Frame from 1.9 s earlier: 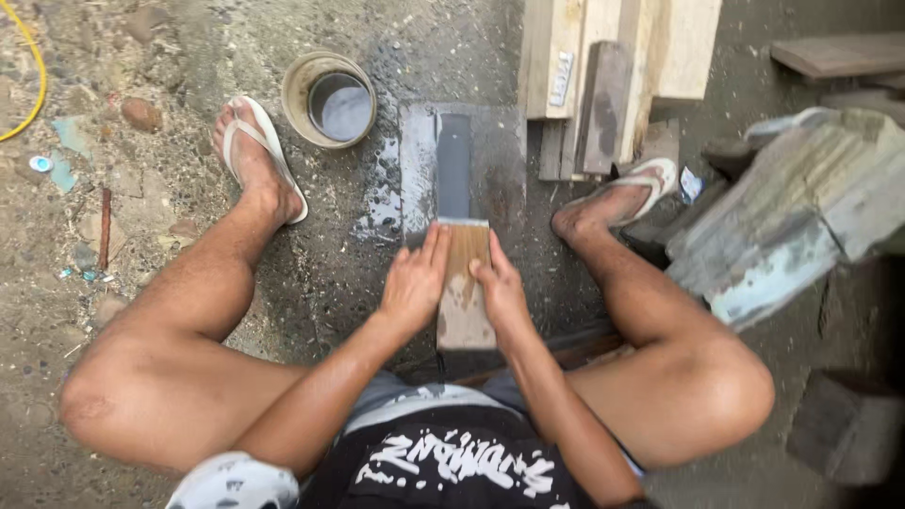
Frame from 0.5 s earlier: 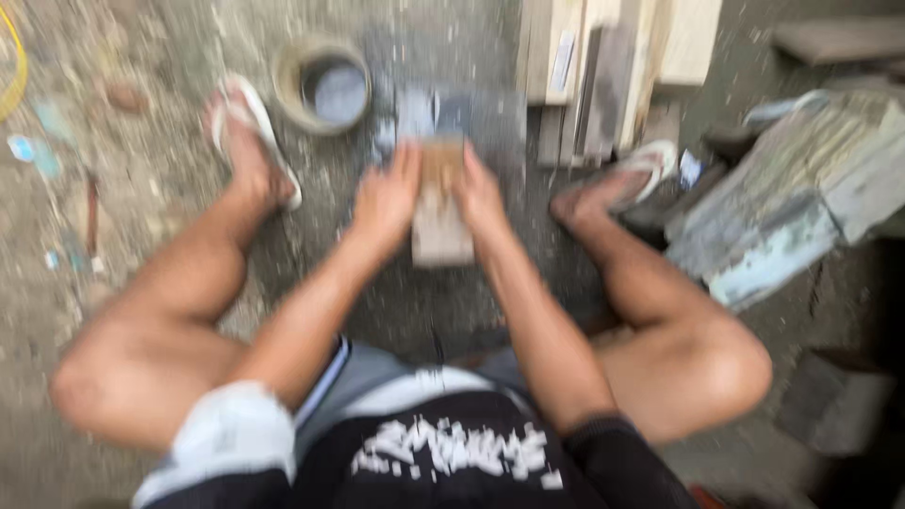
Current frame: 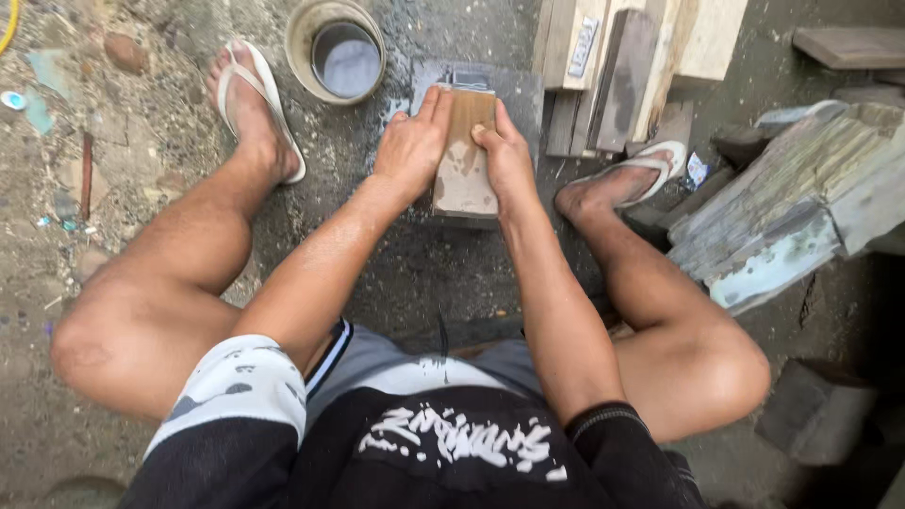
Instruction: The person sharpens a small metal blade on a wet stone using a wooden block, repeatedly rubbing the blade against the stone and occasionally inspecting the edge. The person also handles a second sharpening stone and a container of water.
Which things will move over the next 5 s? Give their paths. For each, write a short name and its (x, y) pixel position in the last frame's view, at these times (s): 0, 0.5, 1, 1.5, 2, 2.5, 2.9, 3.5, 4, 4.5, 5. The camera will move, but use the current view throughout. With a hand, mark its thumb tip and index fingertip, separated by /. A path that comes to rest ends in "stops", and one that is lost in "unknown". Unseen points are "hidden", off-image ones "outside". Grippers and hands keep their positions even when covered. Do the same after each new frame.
flat wooden block: (467, 153) (467, 164) (465, 186) (470, 224) (469, 263) (467, 268) (466, 245) (472, 221) (472, 192) (480, 179) (471, 207)
small slotted metal blade: (472, 89) (475, 96) (471, 121) (470, 158) (469, 193) (466, 201) (465, 177) (472, 151) (475, 124) stops
left hand: (432, 155)/(442, 109) (438, 160)/(448, 115) (431, 179)/(441, 137) (438, 202)/(449, 150) (436, 222)/(449, 172) (435, 229)/(444, 179) (434, 208)/(445, 157) (437, 202)/(450, 154) (441, 192)/(452, 139) (449, 152)/(456, 125) (445, 186)/(457, 147)
right hand: (476, 160)/(493, 125) (478, 170)/(496, 136) (477, 178)/(494, 145) (482, 196)/(501, 165) (479, 211)/(494, 177) (475, 218)/(492, 183) (475, 197)/(493, 164) (479, 195)/(497, 157) (483, 182)/(498, 152) (481, 157)/(497, 121) (473, 188)/(493, 150)

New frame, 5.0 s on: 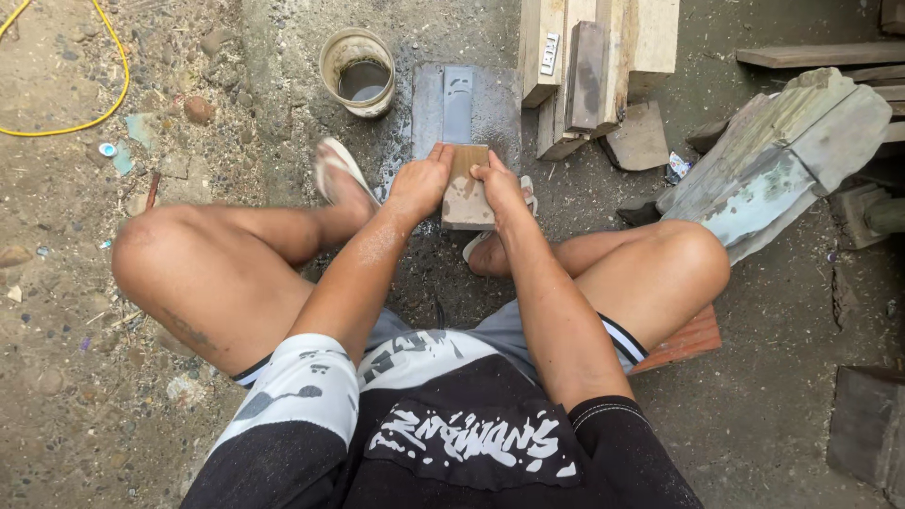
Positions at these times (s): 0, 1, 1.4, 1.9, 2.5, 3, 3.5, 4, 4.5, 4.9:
flat wooden block: (468, 187) (462, 167) (468, 179) (472, 159) (464, 241) (454, 214) (443, 152) (465, 199) (471, 234) (465, 238)
small slotted metal blade: (470, 119) (466, 117) (464, 125) (472, 110) (461, 184) (451, 158) (442, 103) (465, 143) (470, 179) (466, 182)
left hand: (444, 164)/(452, 133) (430, 169)/(441, 129) (438, 176)/(444, 134) (447, 164)/(455, 123) (434, 204)/(440, 162) (424, 182)/(433, 138) (415, 170)/(425, 119) (432, 186)/(444, 143) (437, 199)/(448, 161) (432, 212)/(444, 169)
right hand: (467, 164)/(485, 142) (469, 160)/(479, 140) (476, 176)/(488, 147) (484, 170)/(497, 149) (470, 185)/(487, 165) (455, 179)/(472, 155) (453, 163)/(453, 153) (474, 167)/(490, 148) (479, 187)/(493, 163) (471, 192)/(490, 174)

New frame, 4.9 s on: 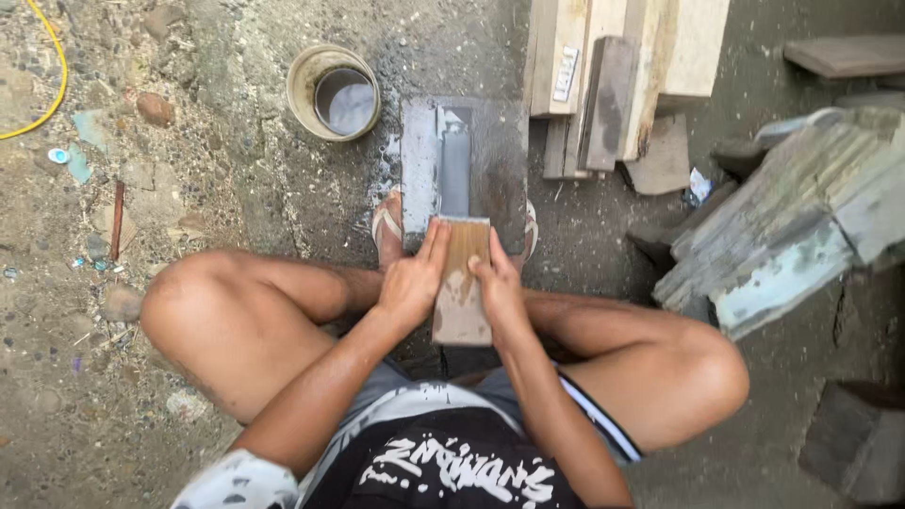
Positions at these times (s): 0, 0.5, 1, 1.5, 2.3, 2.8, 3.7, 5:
flat wooden block: (462, 283) (457, 205) (443, 217) (456, 276) (498, 232) (490, 311) (489, 359) (656, 46)
small slotted metal blade: (464, 219) (455, 145) (442, 155) (453, 213) (507, 144) (471, 228) (436, 295) (416, 114)
left hand: (426, 252)/(440, 203) (422, 203)/(431, 161) (407, 213)/(419, 166) (421, 232)/(430, 186) (434, 196)/(457, 139) (407, 234)/(413, 225) (459, 278)/(454, 268) (383, 82)/(391, 87)
right hand: (470, 235)/(491, 206) (463, 196)/(475, 165) (457, 217)/(458, 182) (462, 220)/(479, 190) (510, 216)/(540, 163) (498, 300)/(517, 230) (492, 346)/(484, 279) (672, 22)/outside

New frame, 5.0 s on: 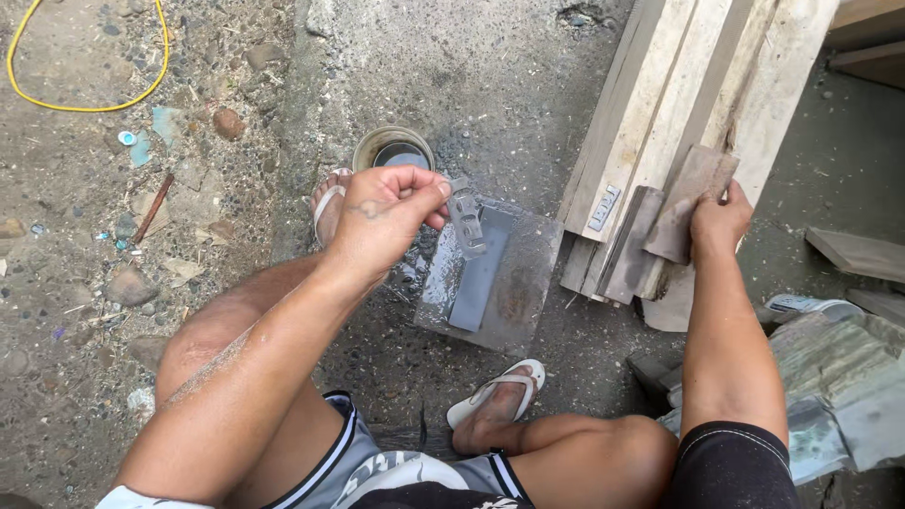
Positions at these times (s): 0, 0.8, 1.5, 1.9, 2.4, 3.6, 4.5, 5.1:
small slotted metal blade: (467, 222) (477, 244) (469, 251) (464, 249) hidden (467, 163) (579, 231) (608, 238)
left hand: (446, 190)/(451, 194) (466, 206)/(471, 213) (441, 227)/(459, 217) (412, 198)/(429, 192) (202, 158)/(234, 186) (323, 140)/(344, 164) (535, 257)/(522, 254) (534, 252)/(533, 253)
right hand: (708, 190)/(726, 169) (489, 232)/(486, 221) (475, 245)/(478, 233) (473, 240)/(479, 230) (404, 161)/(409, 152) (480, 157)/(486, 149) (590, 233)/(599, 221) (634, 236)/(642, 221)

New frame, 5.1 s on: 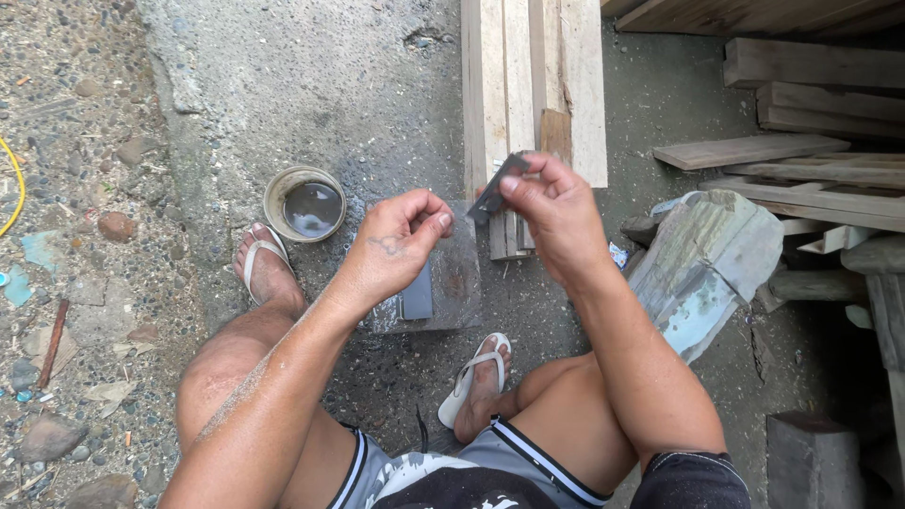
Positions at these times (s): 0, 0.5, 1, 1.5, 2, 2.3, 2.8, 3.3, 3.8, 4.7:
small slotted metal blade: (496, 188) (578, 185) (506, 252) (488, 264) (492, 258) (484, 226) (535, 220) (603, 264) (610, 276) (556, 249)
left hand: (445, 218)/(446, 221) (427, 204)/(421, 219) (457, 246)/(465, 205) (457, 252)/(457, 244) (457, 253)/(454, 247) (450, 237)/(449, 233) (523, 247)/(516, 241) (535, 269)/(506, 258) (544, 249)/(508, 230) (465, 343)/(450, 335)
right hand: (514, 179)/(515, 167) (584, 172)/(562, 158) (511, 234)/(481, 228) (530, 209)/(475, 247) (548, 284)/(517, 260) (558, 263)/(552, 244) (568, 227)/(555, 228) (612, 257)/(609, 256) (619, 282)/(617, 273) (565, 251)/(559, 234)

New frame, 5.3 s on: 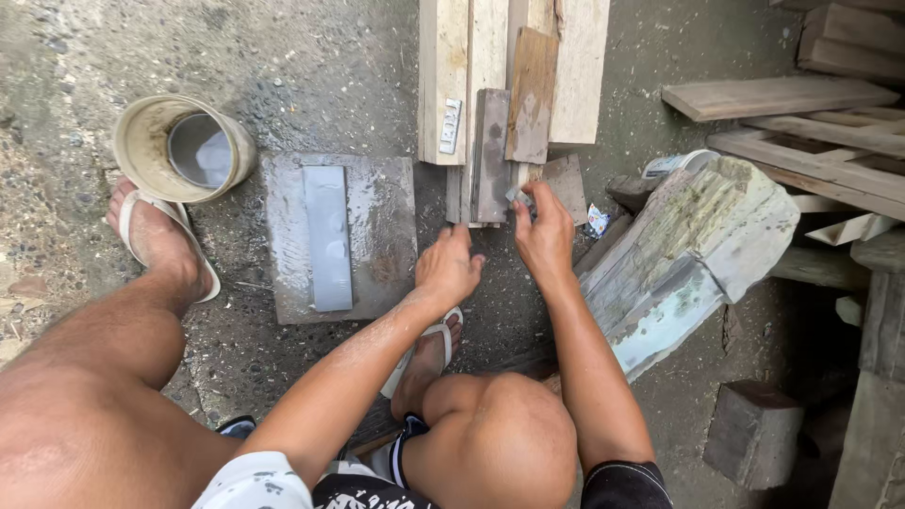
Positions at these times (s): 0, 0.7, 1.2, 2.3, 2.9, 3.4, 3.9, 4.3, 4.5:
small slotted metal blade: (520, 197) (530, 174) (498, 174) (491, 187) hidden hidden hidden hidden hidden
left hand: (477, 259)/(461, 243) (495, 226)/(464, 193) (458, 211)/(439, 180) (344, 158)/(363, 173) (453, 250)/(456, 212) (460, 251)/(460, 209) stops
right hand: (520, 203)/(528, 189) (519, 172)/(527, 158) (502, 185)/(503, 166) (494, 196)/(499, 175) (497, 189)/(496, 167) (498, 187)/(495, 166) (500, 183)/(499, 166) (499, 185)/(501, 161) (502, 189)/(503, 170)

